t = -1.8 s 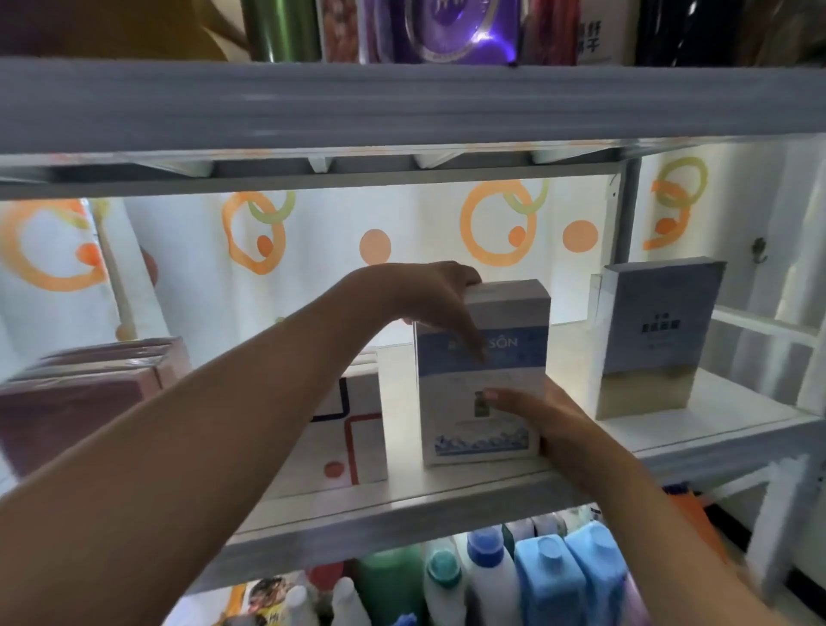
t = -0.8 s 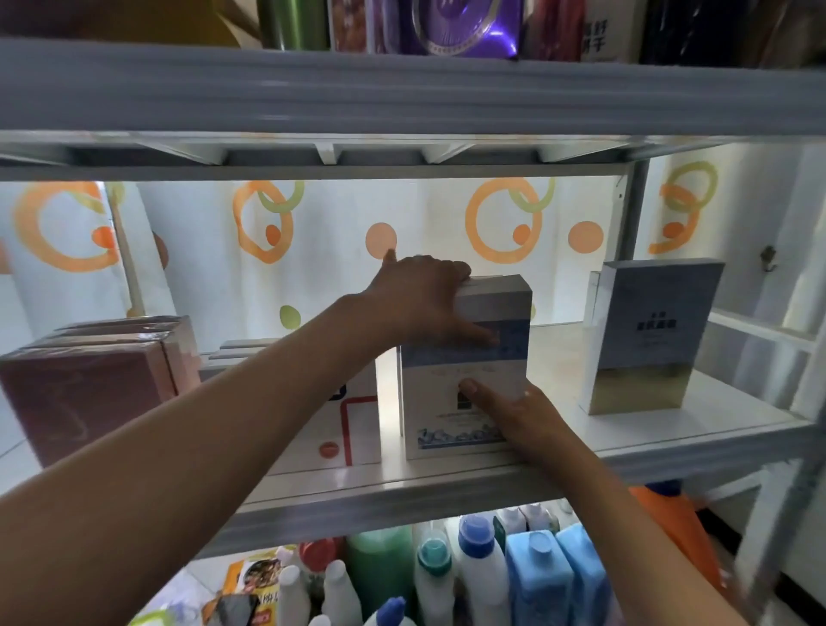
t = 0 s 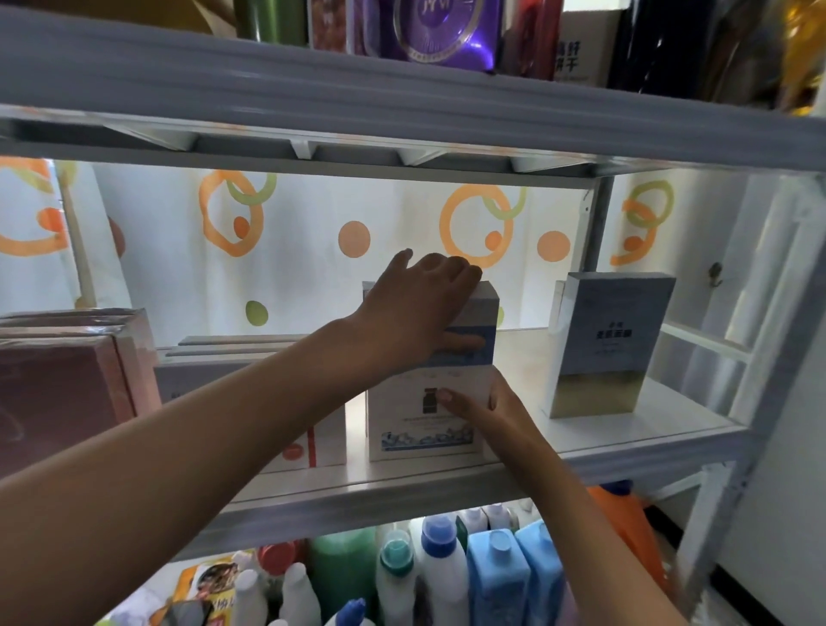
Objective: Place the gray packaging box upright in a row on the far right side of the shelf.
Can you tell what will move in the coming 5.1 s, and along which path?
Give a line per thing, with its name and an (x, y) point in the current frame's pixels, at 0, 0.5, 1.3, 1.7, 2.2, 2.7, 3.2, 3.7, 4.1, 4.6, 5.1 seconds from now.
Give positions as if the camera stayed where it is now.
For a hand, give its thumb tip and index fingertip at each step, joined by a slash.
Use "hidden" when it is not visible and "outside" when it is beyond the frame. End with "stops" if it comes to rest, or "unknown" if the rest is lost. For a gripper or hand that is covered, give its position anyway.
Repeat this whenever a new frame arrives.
gray box with gold bottom band: (609, 345) (609, 345) (617, 345) (606, 346) (597, 353) (563, 360) stops
left hand: (485, 337)/(473, 272) (519, 315)/(508, 268) (637, 322)/(592, 268) (616, 321)/(596, 293) (605, 327)/(590, 303) (574, 331)/(557, 307) (594, 320)/(568, 277) (634, 324)/(607, 266) (606, 330)/(584, 279) (451, 360)/(430, 272) (453, 346)/(433, 312)
right hand: (437, 390)/(452, 362) (509, 411)/(487, 395) (622, 376)/(660, 349) (606, 373)/(616, 352) (596, 381)/(608, 361) (568, 387)/(580, 366) (563, 391)/(576, 367) (568, 377)/(583, 373) (580, 408)/(625, 384) (461, 444)/(461, 436) (462, 444)/(464, 434)

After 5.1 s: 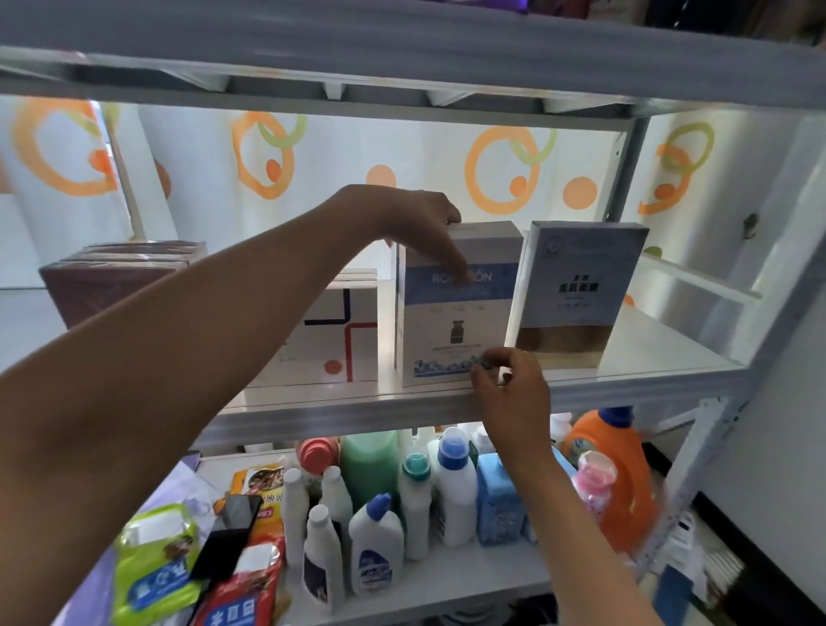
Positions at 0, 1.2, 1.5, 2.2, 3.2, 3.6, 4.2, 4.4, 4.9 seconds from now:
stack of pink boxes: (110, 284) (110, 284) (110, 284) (110, 284) (110, 284) (110, 284) (118, 331) (116, 333) (119, 340)
left hand: (474, 280)/(456, 251) (423, 242)/(413, 185) (340, 325)/(342, 245) (335, 346)/(332, 297) (322, 291)/(318, 233) (172, 313)/(189, 225) (159, 313)/(163, 276) (150, 316)/(157, 277) (133, 323)/(154, 283)
right hand: (477, 367)/(480, 359) (436, 375)/(433, 366) (355, 380)/(349, 371) (354, 379)/(345, 366) (314, 373)/(306, 359) (164, 389)/(153, 377) (157, 376)/(156, 373) (152, 380)/(150, 374) (148, 381)/(145, 377)

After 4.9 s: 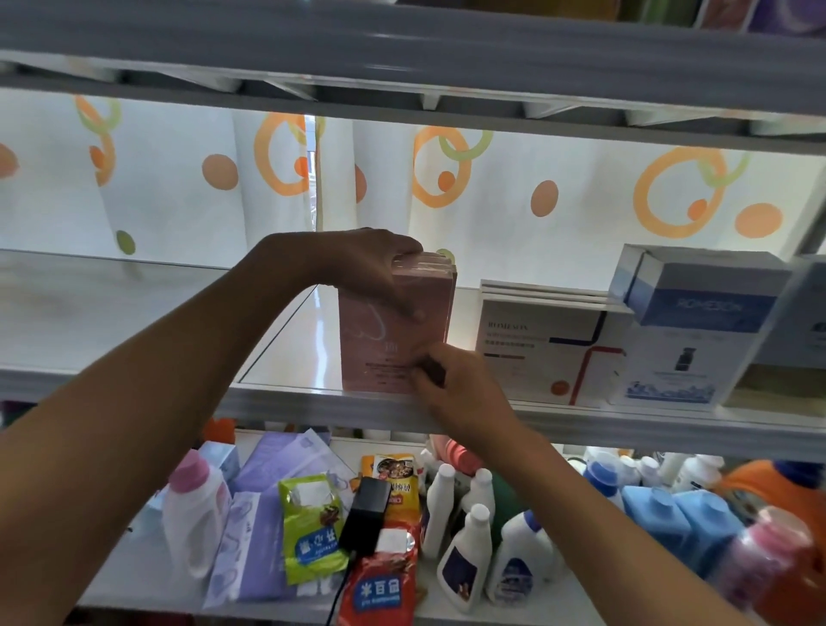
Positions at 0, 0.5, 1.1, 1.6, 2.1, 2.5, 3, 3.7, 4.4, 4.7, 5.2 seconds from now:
gray box with gold bottom band: (790, 342) (790, 342) (790, 342) (790, 342) (790, 342) (793, 341) (787, 343) (812, 348) outside stops
stack of pink boxes: (394, 328) (393, 323) (395, 292) stops
left hand: (429, 316)/(420, 281) (433, 298)/(433, 231) (480, 272)/(472, 228) (709, 276)/(699, 233) outside outside outside/(820, 294) outside outside/(808, 196) (729, 309)/(684, 268) (730, 312)/(695, 277)
right hand: (412, 367)/(403, 363) (411, 369)/(404, 367) (428, 373)/(419, 367) (601, 389)/(595, 388) outside outside outside outside (747, 389)/(760, 395) (690, 391)/(695, 393) (687, 388)/(690, 386)

